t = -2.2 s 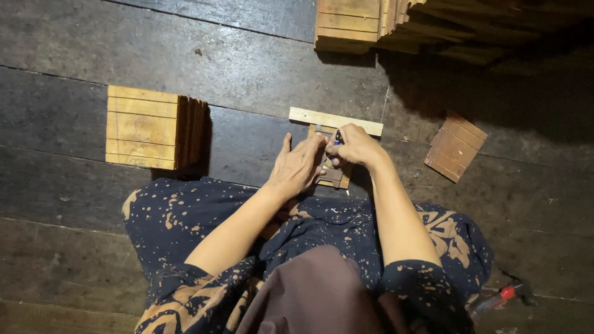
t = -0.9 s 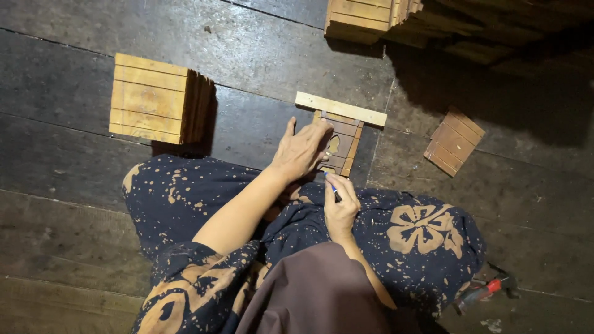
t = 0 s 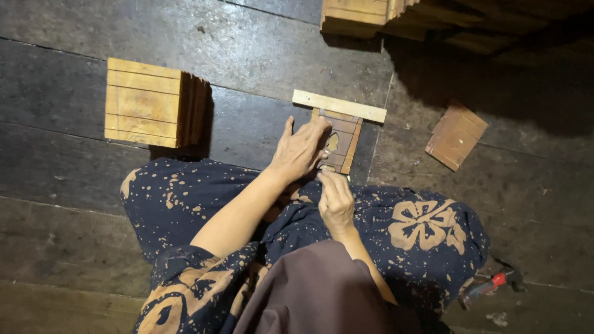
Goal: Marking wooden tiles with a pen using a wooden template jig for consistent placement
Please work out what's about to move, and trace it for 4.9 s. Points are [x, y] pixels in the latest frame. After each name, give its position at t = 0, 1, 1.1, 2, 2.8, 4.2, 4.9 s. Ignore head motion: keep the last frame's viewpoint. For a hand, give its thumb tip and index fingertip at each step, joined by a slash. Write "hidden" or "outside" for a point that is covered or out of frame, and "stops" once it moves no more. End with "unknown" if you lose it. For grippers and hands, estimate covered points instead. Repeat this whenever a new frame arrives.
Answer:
dark brown template with cutout: [337, 144] [337, 144] [337, 144] [337, 144] [385, 155] [388, 156] [397, 143]
grooved yellow wooden tile: [333, 144] [333, 144] [333, 144] [333, 144] [333, 144] [141, 99] [141, 102]
left hand: [323, 155]/[328, 123] [323, 154]/[327, 122] [324, 154]/[328, 122] [324, 154]/[329, 122] [299, 131]/[295, 112] [171, 133]/[110, 64] [353, 38]/outside
right hand: [325, 181]/[317, 176] [337, 145]/[337, 140] [336, 144]/[335, 140] [338, 145]/[337, 137] [360, 180]/[373, 173] [367, 167]/[380, 159] [363, 173]/[377, 164]

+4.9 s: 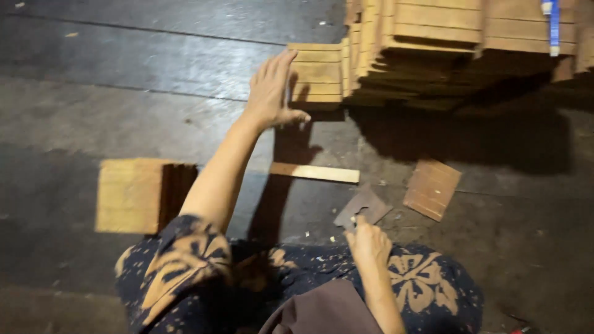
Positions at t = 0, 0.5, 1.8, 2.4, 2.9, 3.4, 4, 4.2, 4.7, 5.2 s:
blue pen: hidden hidden hidden hidden hidden hidden [351, 201] [349, 195] [336, 240] [348, 199]
dark brown template with cutout: [364, 209] [363, 209] [332, 215] [317, 212] [316, 208] stops
grooved yellow wooden tile: [316, 72] [316, 79] [301, 218] [295, 227] stops
left hand: [312, 121]/[295, 53] [313, 116]/[311, 56] [304, 224]/[303, 193] [307, 241]/[305, 210] [308, 233]/[302, 204] [306, 232]/[301, 205] [311, 233]/[305, 203] stops
right hand: [346, 234]/[359, 223] [348, 233]/[360, 227] [325, 245]/[330, 231] [322, 239]/[335, 228] [324, 234]/[334, 222] [322, 234]/[331, 222] [346, 197]/[350, 189] [344, 192]/[345, 184] [330, 235]/[328, 235] [341, 195]/[341, 189]

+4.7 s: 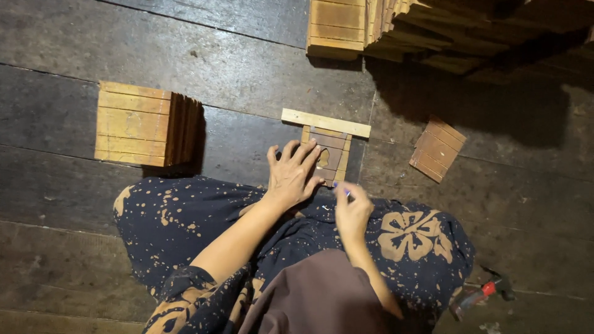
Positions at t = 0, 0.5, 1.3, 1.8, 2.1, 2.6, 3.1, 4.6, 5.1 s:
blue pen: [343, 189] [360, 149] [332, 195] hidden hidden hidden hidden [331, 132] [329, 127]
left hand: [319, 180]/[317, 151] [320, 181]/[317, 151] [322, 171]/[319, 149] [329, 107]/[333, 98] [326, 122]/[339, 94] [323, 126]/[338, 97] [324, 128]/[337, 96] [317, 170]/[321, 143] [316, 169]/[322, 142]
right hand: [338, 184]/[336, 184] [353, 145]/[354, 138] [326, 192]/[326, 187] [299, 149]/[301, 154] [300, 151]/[298, 151] [310, 152]/[313, 134] [305, 165]/[303, 166] [324, 128]/[326, 122] [328, 125]/[325, 119]

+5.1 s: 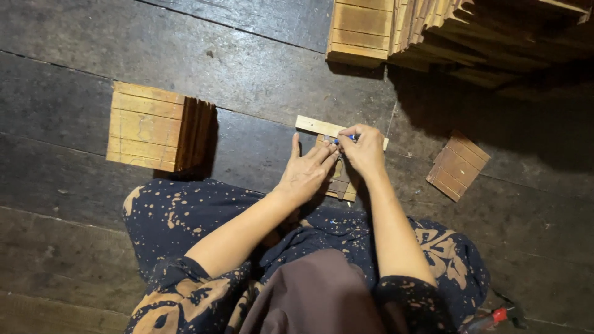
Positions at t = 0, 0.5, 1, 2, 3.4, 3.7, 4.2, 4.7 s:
blue pen: [344, 139] [350, 160] [355, 182] [349, 176] hidden hidden hidden hidden
right hand: [343, 137]/[340, 131] [358, 140]/[354, 142] [350, 179]/[352, 173] [342, 171]/[343, 170] [336, 183]/[333, 176] [333, 179]/[332, 172] [329, 175]/[334, 169] [330, 171]/[331, 172]

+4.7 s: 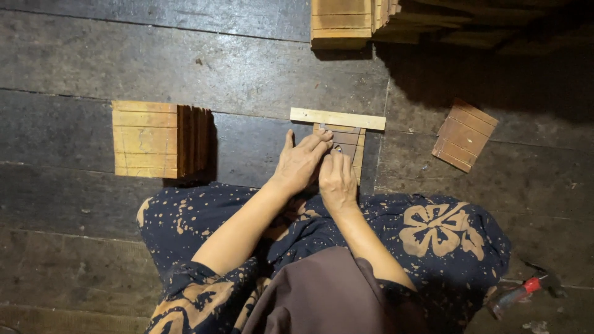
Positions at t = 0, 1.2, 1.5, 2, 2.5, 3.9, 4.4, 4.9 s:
blue pen: hidden hidden [336, 145] [367, 165] [338, 205] hidden [369, 145] hidden
left hand: [321, 165]/[329, 145] [321, 167]/[327, 149] [322, 172]/[327, 153] stops
right hand: [327, 158]/[328, 159] [334, 159]/[332, 159] [334, 155]/[336, 156] [360, 161]/[361, 154] [331, 197]/[330, 194] [348, 198]/[345, 198] [364, 140]/[366, 134] [356, 190]/[353, 181]

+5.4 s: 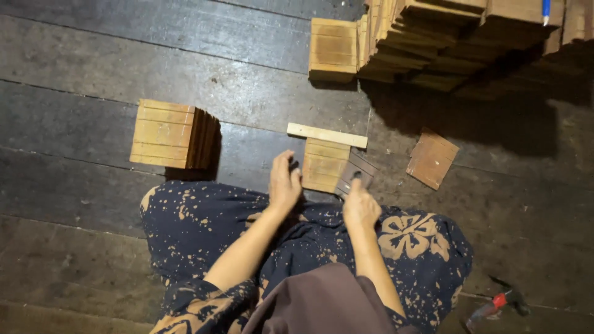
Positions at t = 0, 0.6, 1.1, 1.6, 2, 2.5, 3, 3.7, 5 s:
dark brown template with cutout: [355, 175] [369, 178] [367, 179] [367, 178] [370, 174] [375, 172] [374, 175] [384, 177] [325, 164]
grooved yellow wooden tile: [325, 166] [319, 168] [168, 129] [162, 128] [158, 134] stops
grooved yellow wooden tile: [333, 45] [333, 45] [333, 45] [333, 45] [333, 45] [343, 45] [325, 144] [325, 168] [325, 161]
left hand: [296, 170]/[294, 154] [336, 190]/[327, 150] [195, 157]/[149, 103] [183, 153]/[149, 102] [257, 93]/[233, 55] [336, 80]/[344, 14] [317, 180]/[335, 124] [323, 195]/[333, 172] [315, 190]/[315, 166]
right hand: [342, 197]/[351, 187] [354, 196]/[365, 188] [355, 195]/[367, 186] [354, 195]/[365, 187] [353, 194]/[363, 186] [350, 194]/[364, 189] [350, 194]/[362, 191] [364, 195]/[377, 189] [326, 192]/[339, 176]

